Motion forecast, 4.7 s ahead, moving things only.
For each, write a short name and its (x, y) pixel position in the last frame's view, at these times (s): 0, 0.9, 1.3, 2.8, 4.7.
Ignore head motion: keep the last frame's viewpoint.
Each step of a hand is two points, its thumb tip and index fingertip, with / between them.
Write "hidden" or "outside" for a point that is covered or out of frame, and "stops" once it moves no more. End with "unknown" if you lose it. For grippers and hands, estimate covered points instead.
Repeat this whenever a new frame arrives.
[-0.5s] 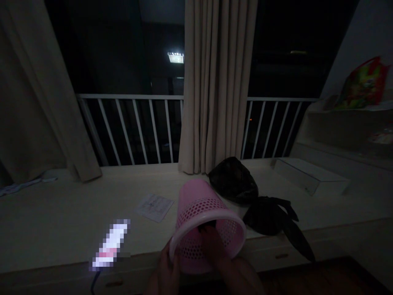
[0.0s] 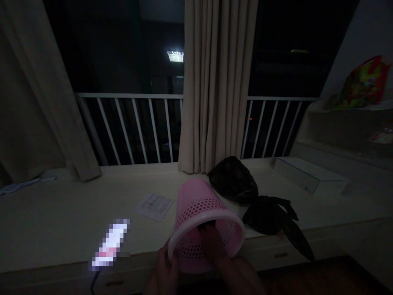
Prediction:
right hand: (225, 260)/(221, 248) (229, 256)/(218, 253) (225, 255)/(218, 250) (225, 256)/(220, 245) (221, 250)/(217, 253)

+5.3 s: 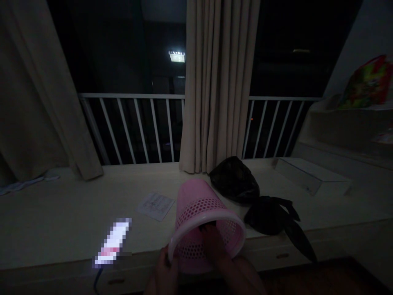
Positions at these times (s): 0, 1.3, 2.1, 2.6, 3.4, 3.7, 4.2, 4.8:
left hand: (176, 251)/(173, 250) (178, 249)/(174, 242) stops
right hand: (220, 246)/(213, 250) (220, 245)/(213, 247) (224, 254)/(216, 254) (226, 255)/(216, 259) (223, 249)/(214, 251) (225, 253)/(217, 256) (222, 243)/(212, 247) (222, 242)/(212, 243)

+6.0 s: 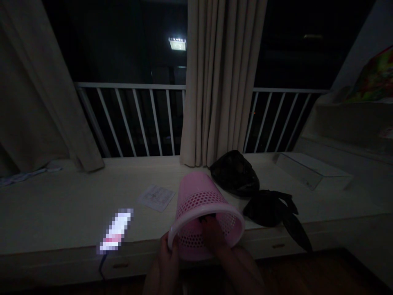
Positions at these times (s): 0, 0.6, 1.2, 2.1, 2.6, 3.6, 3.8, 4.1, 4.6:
right hand: (228, 251)/(220, 234) (205, 230)/(202, 236) (210, 232)/(204, 229) (204, 228)/(199, 223) (227, 240)/(215, 240) (228, 240)/(213, 241) (226, 241)/(213, 240) (225, 241)/(212, 238) (225, 248)/(217, 239)

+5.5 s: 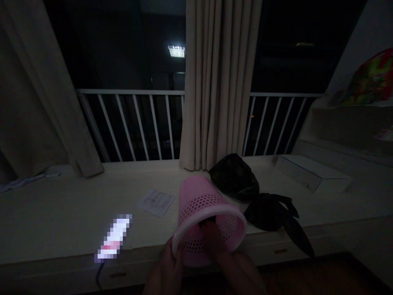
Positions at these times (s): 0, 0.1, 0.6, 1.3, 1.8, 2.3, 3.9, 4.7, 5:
right hand: (226, 265)/(218, 251) (229, 264)/(219, 249) (211, 262)/(209, 253) (202, 234)/(201, 227) (202, 233)/(201, 227) (222, 249)/(213, 239) (229, 266)/(219, 247) (230, 257)/(219, 251) (226, 261)/(217, 249)

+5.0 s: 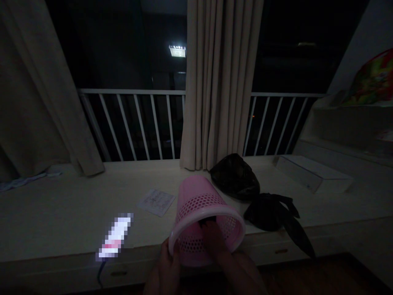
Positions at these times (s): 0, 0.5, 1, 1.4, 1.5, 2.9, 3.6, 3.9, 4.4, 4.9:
right hand: (226, 261)/(217, 249) (229, 252)/(217, 242) (203, 232)/(203, 228) (203, 234)/(204, 229) (204, 234)/(204, 229) (205, 233)/(202, 232) (207, 237)/(204, 237) (208, 242)/(206, 237) (203, 234)/(203, 230) (229, 252)/(222, 243)

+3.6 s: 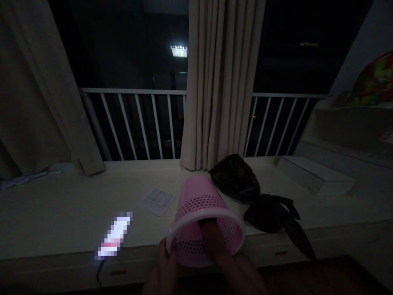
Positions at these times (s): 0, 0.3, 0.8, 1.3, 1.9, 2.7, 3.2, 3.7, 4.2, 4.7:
right hand: (207, 237)/(203, 237) (208, 243)/(206, 238) (202, 234)/(203, 230) (228, 253)/(222, 243) (225, 248)/(215, 246) (202, 235)/(202, 230) (202, 233)/(201, 229) (228, 252)/(217, 255) (228, 252)/(217, 248) (227, 249)/(214, 248)

